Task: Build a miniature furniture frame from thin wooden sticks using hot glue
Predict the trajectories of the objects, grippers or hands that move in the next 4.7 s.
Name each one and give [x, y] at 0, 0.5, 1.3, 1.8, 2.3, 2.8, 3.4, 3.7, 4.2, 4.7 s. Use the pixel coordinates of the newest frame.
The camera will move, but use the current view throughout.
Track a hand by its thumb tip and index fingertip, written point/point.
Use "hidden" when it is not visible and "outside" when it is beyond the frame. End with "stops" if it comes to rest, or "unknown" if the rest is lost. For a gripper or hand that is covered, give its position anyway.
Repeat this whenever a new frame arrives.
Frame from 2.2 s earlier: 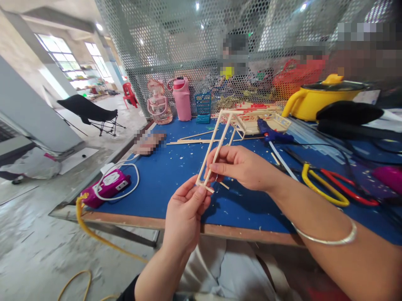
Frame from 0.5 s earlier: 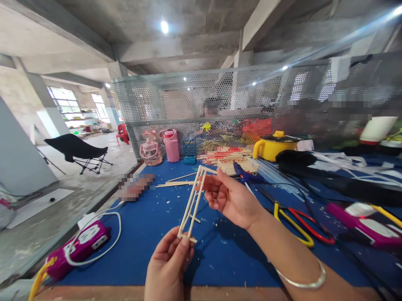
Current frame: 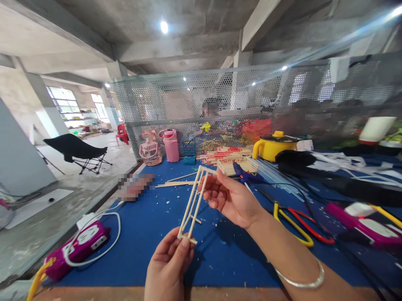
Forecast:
wooden stick furniture frame: [195, 203] [218, 218] [216, 222] [217, 222] [218, 222] [218, 217] [196, 191] [194, 186] [200, 160] [200, 175]
left hand: [193, 238]/[181, 229] [198, 259]/[187, 238] [195, 182]/[201, 173] [199, 180]/[204, 175] [196, 183]/[205, 178] [198, 186]/[202, 176] [161, 196]/[159, 192] [164, 197]/[162, 194] [174, 158]/[173, 154] [181, 177]/[179, 174]
right hand: [213, 169]/[205, 180] [211, 171]/[205, 187] [202, 195]/[200, 192] [201, 195]/[200, 191] [201, 197]/[197, 193] [201, 197]/[203, 192] [235, 173]/[227, 179] [226, 183]/[223, 179] [224, 160]/[225, 161] [219, 173]/[222, 171]

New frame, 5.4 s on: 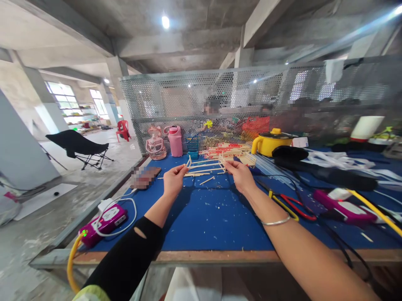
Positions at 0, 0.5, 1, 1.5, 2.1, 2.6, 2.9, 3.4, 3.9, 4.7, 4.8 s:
wooden stick furniture frame: [205, 166] [205, 167] [204, 170] [206, 168] [206, 168] [203, 171] [204, 171] [202, 172] [199, 177] stops
left hand: [188, 167]/[188, 166] [187, 162]/[188, 163] [187, 163]/[187, 167] [188, 166]/[188, 167] [188, 166]/[188, 168] [188, 168]/[188, 170] [188, 167]/[188, 170] [183, 165]/[186, 173] [183, 169]/[179, 162] [216, 238]/[221, 194] [212, 227]/[208, 190]
right hand: [223, 162]/[223, 163] [224, 161]/[225, 166] [222, 164]/[224, 169] [222, 163]/[223, 165] [222, 163]/[223, 166] [219, 167]/[221, 170] [220, 166]/[220, 169] [219, 169]/[218, 169] [219, 175]/[220, 174] [215, 185]/[209, 190] [227, 178]/[222, 188]

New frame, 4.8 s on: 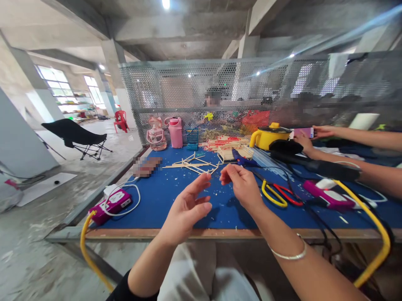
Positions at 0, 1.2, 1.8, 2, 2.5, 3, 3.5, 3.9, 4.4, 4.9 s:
left hand: [211, 207]/[209, 176] [212, 212]/[206, 187] [212, 219]/[207, 195] [205, 209]/[206, 201] [188, 166]/[186, 159] [187, 157]/[186, 156] [191, 159]/[191, 159] stops
right hand: [226, 166]/[221, 176] [204, 208]/[215, 227] [204, 221]/[222, 235] [217, 201]/[231, 214] [209, 175]/[210, 177] [217, 163]/[219, 167] [221, 159]/[222, 162] stops

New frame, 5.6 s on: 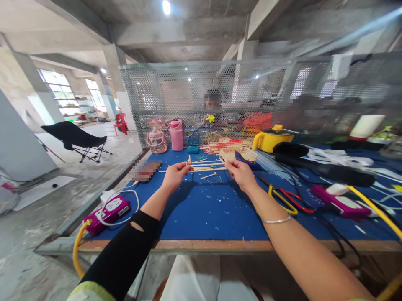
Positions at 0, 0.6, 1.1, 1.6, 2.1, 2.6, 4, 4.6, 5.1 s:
wooden stick furniture frame: [207, 165] [207, 164] [207, 164] [207, 164] [203, 164] [209, 162] [197, 191] [196, 192] [194, 190]
short wooden stick: [208, 175] [208, 175] [208, 175] [208, 175] [208, 175] [208, 175] [214, 173] [196, 210] [201, 207]
left hand: [193, 164]/[193, 165] [192, 165]/[192, 166] [192, 165]/[192, 166] [192, 164]/[191, 165] [184, 158]/[184, 161] [192, 164]/[192, 155] [188, 212]/[189, 205] [190, 215]/[188, 203] [189, 210]/[188, 209]
right hand: [224, 162]/[224, 165] [223, 162]/[223, 166] [223, 162]/[224, 166] [223, 162]/[223, 165] [232, 156]/[220, 160] [226, 158]/[222, 166] [223, 174]/[221, 177] [208, 208]/[207, 212] [213, 213]/[209, 200]

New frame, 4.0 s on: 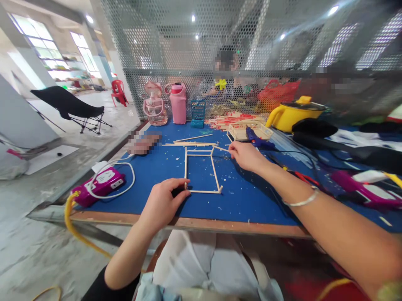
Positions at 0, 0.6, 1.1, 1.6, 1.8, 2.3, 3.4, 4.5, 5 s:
short wooden stick: [222, 149] [198, 189] [204, 185] [204, 185] [205, 184] [203, 188] [200, 189] hidden [231, 156]
long wooden stick: [195, 143] [195, 143] [195, 143] [195, 143] [195, 143] [195, 143] [195, 143] hidden [203, 123]
left hand: [189, 190]/[191, 182] [191, 193]/[189, 180] [190, 187]/[189, 186] [192, 185]/[190, 187] [192, 186]/[190, 190] [192, 186]/[190, 191] [191, 186]/[190, 190] [188, 185]/[191, 187] [186, 185]/[189, 184]
right hand: [231, 152]/[229, 155] [212, 187]/[211, 191] [217, 192]/[214, 178] [217, 186]/[215, 183] [219, 188]/[215, 182] [224, 157]/[221, 154] [209, 185]/[213, 190] unknown

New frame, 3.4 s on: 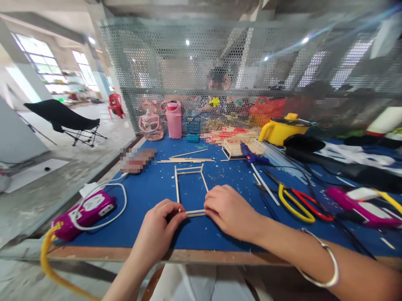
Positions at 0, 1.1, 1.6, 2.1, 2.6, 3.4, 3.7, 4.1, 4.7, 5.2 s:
wooden stick furniture frame: [192, 188] [195, 189] [196, 191] [195, 195] [195, 195] [192, 195] [191, 195] [191, 197] [191, 196] [194, 192]
short wooden stick: [196, 212] hidden [226, 173] stops
long wooden stick: [190, 160] hidden [198, 141] [217, 217] [212, 218] [239, 193] [240, 197] [236, 197] [239, 199] [240, 201]
left hand: [186, 211]/[185, 215] [183, 210]/[186, 212] [181, 211]/[184, 208] [175, 210]/[177, 201] [177, 219]/[177, 205] [185, 223]/[189, 219] [183, 222]/[186, 220] [170, 212]/[169, 205] [191, 227]/[192, 209] [183, 213]/[185, 209]

